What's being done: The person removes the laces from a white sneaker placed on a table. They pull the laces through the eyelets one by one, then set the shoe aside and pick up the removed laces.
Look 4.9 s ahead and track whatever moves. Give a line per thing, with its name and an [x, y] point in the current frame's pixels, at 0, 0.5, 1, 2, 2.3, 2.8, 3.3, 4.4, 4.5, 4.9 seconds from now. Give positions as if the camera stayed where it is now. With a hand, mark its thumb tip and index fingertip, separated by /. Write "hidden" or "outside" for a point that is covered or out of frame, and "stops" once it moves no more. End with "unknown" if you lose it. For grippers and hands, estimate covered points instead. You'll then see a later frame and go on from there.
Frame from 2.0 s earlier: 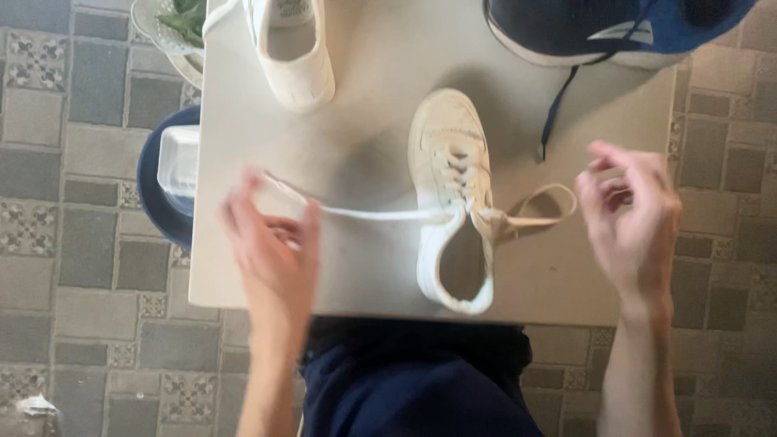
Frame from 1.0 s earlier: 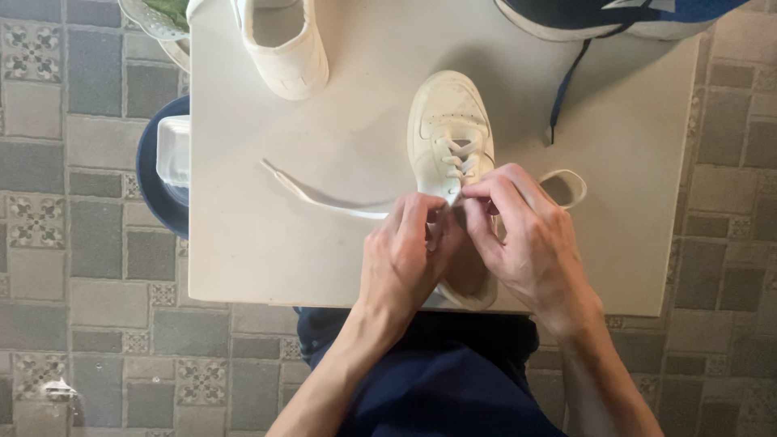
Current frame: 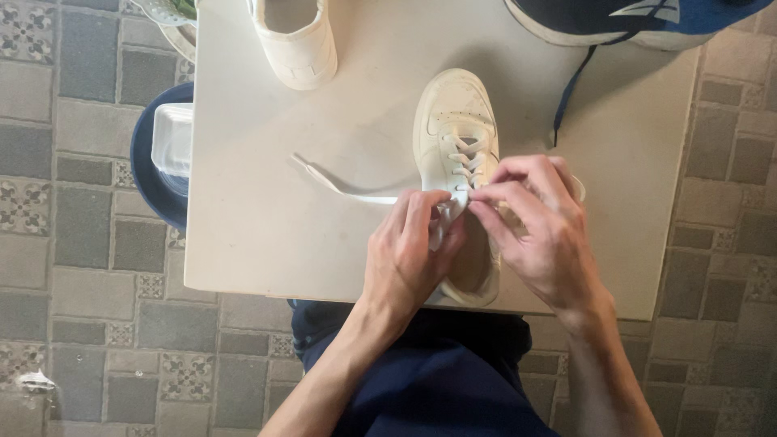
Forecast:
white shoelace: [469, 186] [470, 187] [472, 189] [471, 190] [477, 189] [475, 190] [509, 181] [479, 189] [477, 189] [472, 191]
left hand: [461, 221]/[445, 196] [458, 217]/[443, 198] [456, 218]/[443, 200] [452, 217]/[437, 197] [450, 221]/[438, 201] [452, 219]/[437, 206] [452, 215]/[437, 204] [464, 215]/[471, 202] [468, 213]/[472, 200] [478, 213]/[459, 205]
right hand: [472, 212]/[481, 199] [473, 215]/[478, 190] [502, 204]/[517, 167] [493, 207]/[501, 178] [489, 207]/[497, 198] [482, 209]/[488, 198] [617, 139]/[620, 143] [476, 216]/[498, 200] [479, 213]/[497, 203] [483, 213]/[499, 197]

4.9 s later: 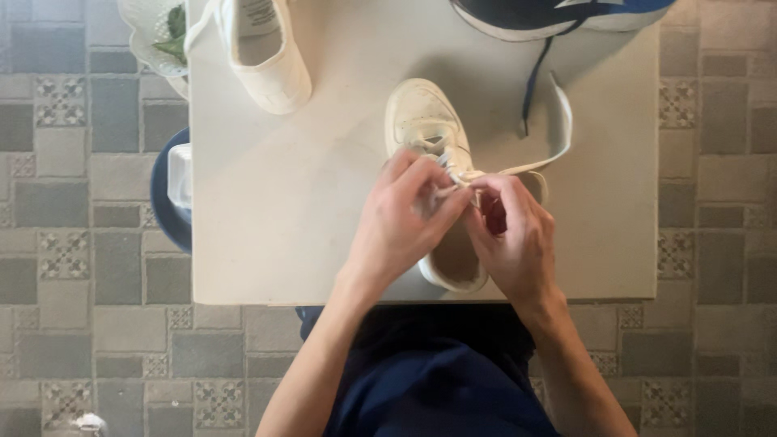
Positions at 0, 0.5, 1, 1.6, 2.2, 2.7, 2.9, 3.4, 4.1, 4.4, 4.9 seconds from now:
white shoelace: [459, 181] [446, 180] [449, 179] [451, 171] [452, 172] [446, 170] [448, 166] [448, 165] [428, 174] [424, 168] [424, 168]
left hand: [458, 196]/[441, 191] [397, 182]/[402, 185] [441, 189]/[429, 178] [447, 191]/[438, 183] [451, 195]/[446, 183] [458, 205]/[443, 182] [453, 189]/[443, 180] [462, 197]/[450, 184] [297, 177]/[288, 177] [405, 208]/[369, 186] [434, 207]/[414, 184]
right hand: [468, 197]/[479, 180] [469, 190]/[482, 182] [468, 192]/[480, 182] [465, 194]/[477, 182] [467, 194]/[480, 180] [467, 196]/[478, 182] [468, 194]/[479, 182] [467, 196]/[475, 178] [464, 192]/[468, 172] [458, 196]/[461, 170] [467, 185]/[456, 162]

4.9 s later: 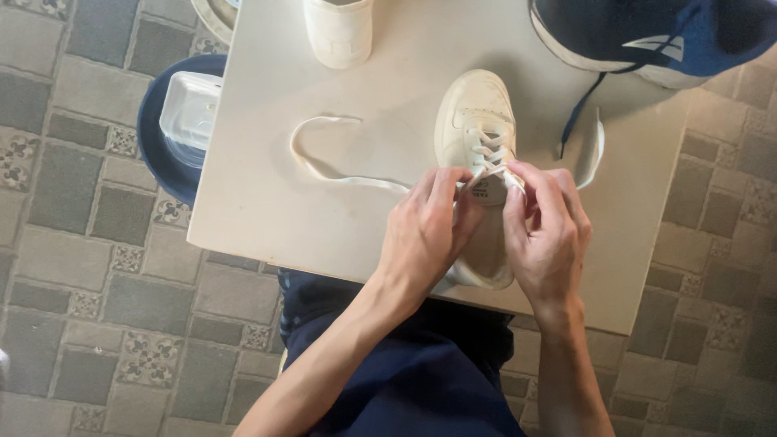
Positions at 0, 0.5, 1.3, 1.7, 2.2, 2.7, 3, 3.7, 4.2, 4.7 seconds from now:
white shoelace: [488, 160] [486, 161] [496, 169] [490, 157] [502, 165] [508, 170] [500, 168] [499, 160] [515, 171] [526, 176]
left hand: [478, 201]/[465, 174] [479, 194]/[467, 182] [468, 192]/[459, 181] stops
right hand: [515, 186]/[513, 162] [489, 182]/[492, 174] [544, 156]/[550, 162] [480, 182]/[485, 169] [514, 169]/[523, 156] [525, 156]/[535, 153] [484, 189]/[490, 165] [484, 192]/[483, 174] [528, 171]/[535, 154] [570, 148]/[571, 155]

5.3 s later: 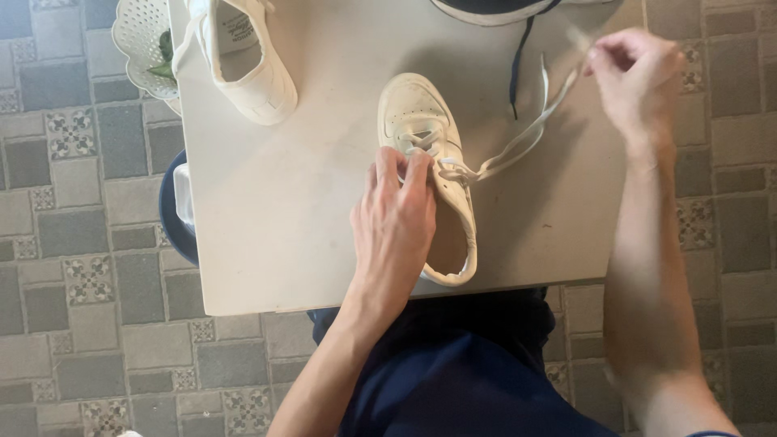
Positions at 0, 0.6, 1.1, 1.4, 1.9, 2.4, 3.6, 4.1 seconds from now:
white shoelace: [498, 161] [459, 170] [435, 154] [436, 154] [430, 147] [434, 152] [436, 151] [424, 159]
left hand: [429, 183]/[425, 163] [436, 183]/[432, 174] [415, 182]/[404, 175] [423, 172]/[414, 167] [421, 177]/[412, 161] [427, 171]/[419, 167] [434, 178]/[428, 168] [379, 177]/[373, 171]
right hand: [600, 50]/[597, 49] [452, 203]/[459, 173] [449, 188]/[460, 161] [453, 180]/[452, 155] [455, 184]/[450, 156] [448, 176]/[459, 165] stops

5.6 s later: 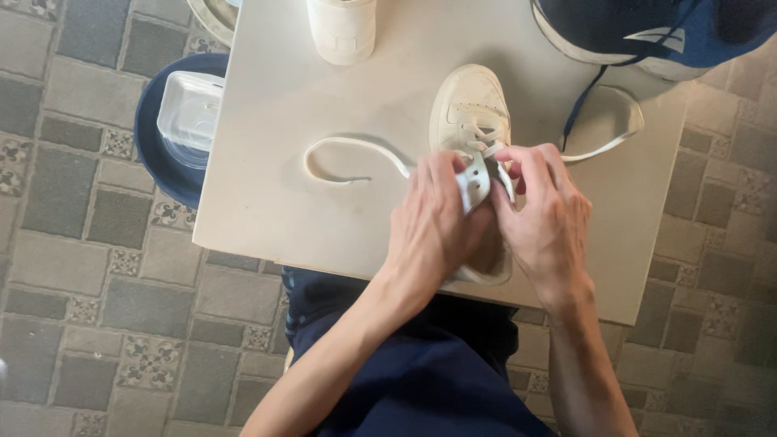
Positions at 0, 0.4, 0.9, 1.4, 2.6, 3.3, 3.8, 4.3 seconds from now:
left hand: [489, 202]/[458, 160] [475, 180]/[458, 160] [470, 181]/[453, 147] [467, 177]/[459, 152] [466, 178]/[457, 157] [462, 177]/[455, 157] stops
right hand: [493, 179]/[502, 159] [483, 169]/[486, 149] [501, 157]/[512, 157] [480, 163]/[488, 147] [489, 162]/[497, 137] [490, 150]/[496, 144] [482, 160]/[486, 148] [488, 157]/[491, 142]

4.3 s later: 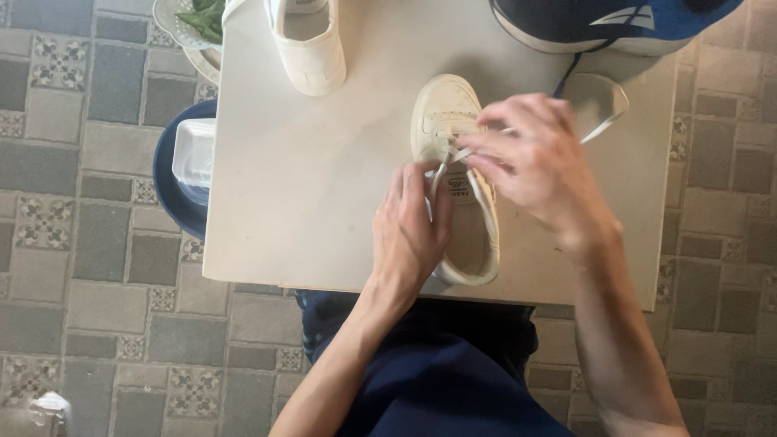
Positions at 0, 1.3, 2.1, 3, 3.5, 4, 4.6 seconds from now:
white sneaker with perforated toe: [455, 178] [473, 187] [470, 189] [469, 189] [468, 189] [467, 189] [459, 190]
white shoelace: [461, 149] [527, 162] [514, 163] [501, 160] [498, 159] [494, 159] [481, 159]
left hand: [444, 185]/[435, 164] [478, 177]/[474, 170] [485, 171]/[477, 165] [468, 172]/[462, 164] [483, 178]/[474, 172] [464, 174]/[465, 159] [452, 170]/[447, 152]
right hand: [470, 161]/[472, 147] [481, 219]/[502, 173] [492, 192]/[500, 170] [495, 191]/[500, 169] [492, 191]/[498, 167] [494, 193]/[497, 170] [489, 193]/[493, 171]

